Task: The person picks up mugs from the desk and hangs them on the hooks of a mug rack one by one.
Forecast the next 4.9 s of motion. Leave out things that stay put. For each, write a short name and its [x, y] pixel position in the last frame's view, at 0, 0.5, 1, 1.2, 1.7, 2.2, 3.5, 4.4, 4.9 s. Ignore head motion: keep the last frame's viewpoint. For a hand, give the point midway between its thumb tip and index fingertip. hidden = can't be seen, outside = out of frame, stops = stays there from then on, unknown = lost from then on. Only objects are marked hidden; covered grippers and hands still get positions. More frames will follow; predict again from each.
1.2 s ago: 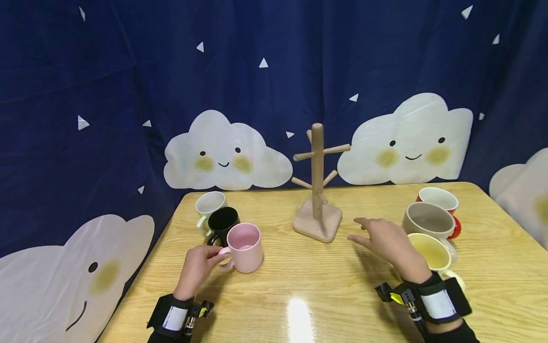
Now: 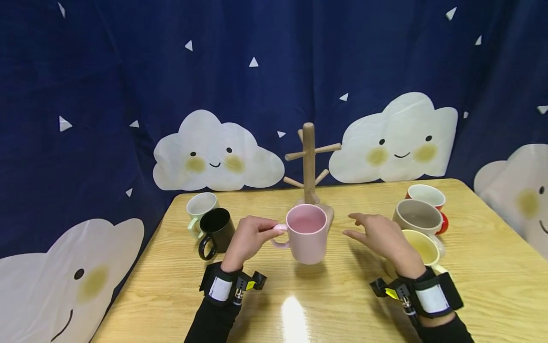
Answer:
pink mug: [307, 234] [317, 239] [319, 249] [319, 249] [320, 249] [321, 245] [340, 213] [330, 213] [325, 215]
left hand: [286, 229] [296, 231] [296, 240] [296, 240] [298, 239] [296, 232] [274, 223] stops
right hand: [350, 223] [348, 211] [344, 216] [338, 218] [318, 227] [319, 227] [350, 201] [341, 202] [335, 206]

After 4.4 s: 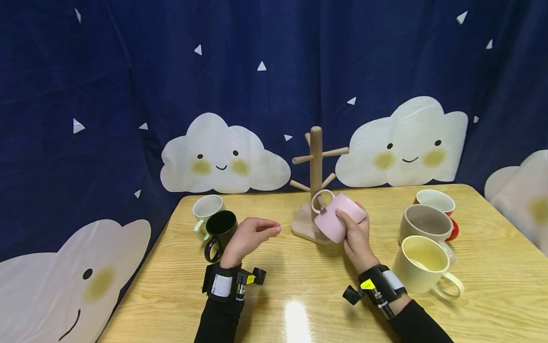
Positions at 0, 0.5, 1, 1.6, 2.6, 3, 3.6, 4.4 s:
pink mug: [337, 217] [332, 219] [329, 219] [325, 220] stops
right hand: [348, 206] [342, 210] [338, 213] [342, 214] [356, 204] [362, 197] [347, 211] [322, 130]

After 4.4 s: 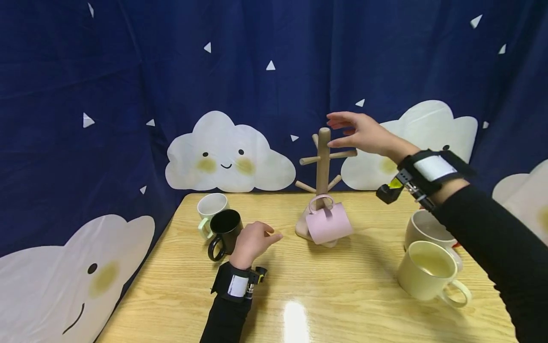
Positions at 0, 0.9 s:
right hand: [330, 131] [321, 142]

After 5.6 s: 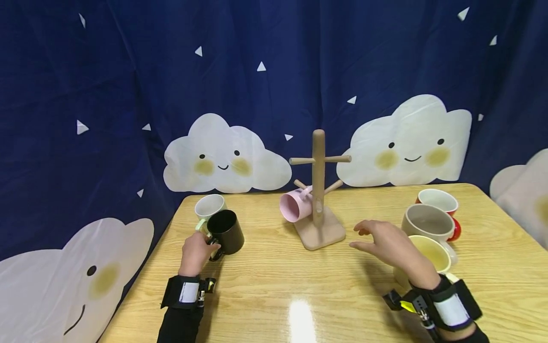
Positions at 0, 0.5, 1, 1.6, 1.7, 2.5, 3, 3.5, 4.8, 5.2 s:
black mug: [225, 232] [229, 233] [248, 224] [303, 237] [314, 242] [322, 252] [324, 255] [337, 244] [343, 222] [342, 221]
left hand: [216, 247] [216, 243] [232, 231] [284, 237] [293, 240] [301, 245] [302, 245] [270, 219] [279, 227] [279, 228]
right hand: [356, 236] [356, 237] [358, 236] [361, 234] [361, 234] [342, 224] [319, 244] [335, 235] [345, 215] [344, 214]

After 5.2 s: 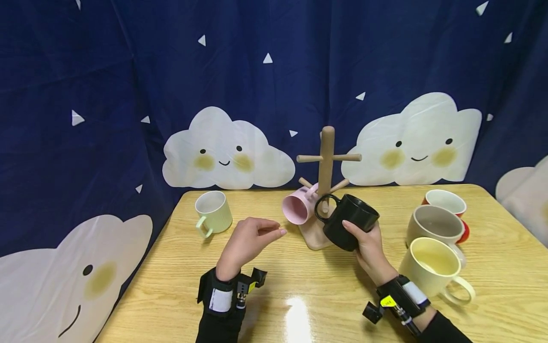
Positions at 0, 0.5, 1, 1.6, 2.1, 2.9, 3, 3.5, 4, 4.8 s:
black mug: [349, 222] [342, 223] [337, 224] [328, 227] stops
right hand: [351, 215] [349, 216] [351, 218] [355, 216] [364, 204] [378, 223] [378, 225] [378, 228] [366, 169] [323, 137]

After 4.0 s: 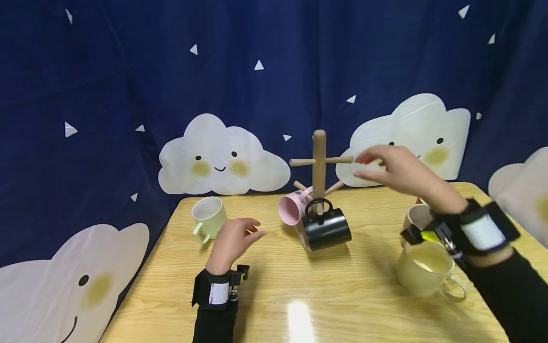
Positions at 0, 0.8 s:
right hand: [358, 170] [315, 140]

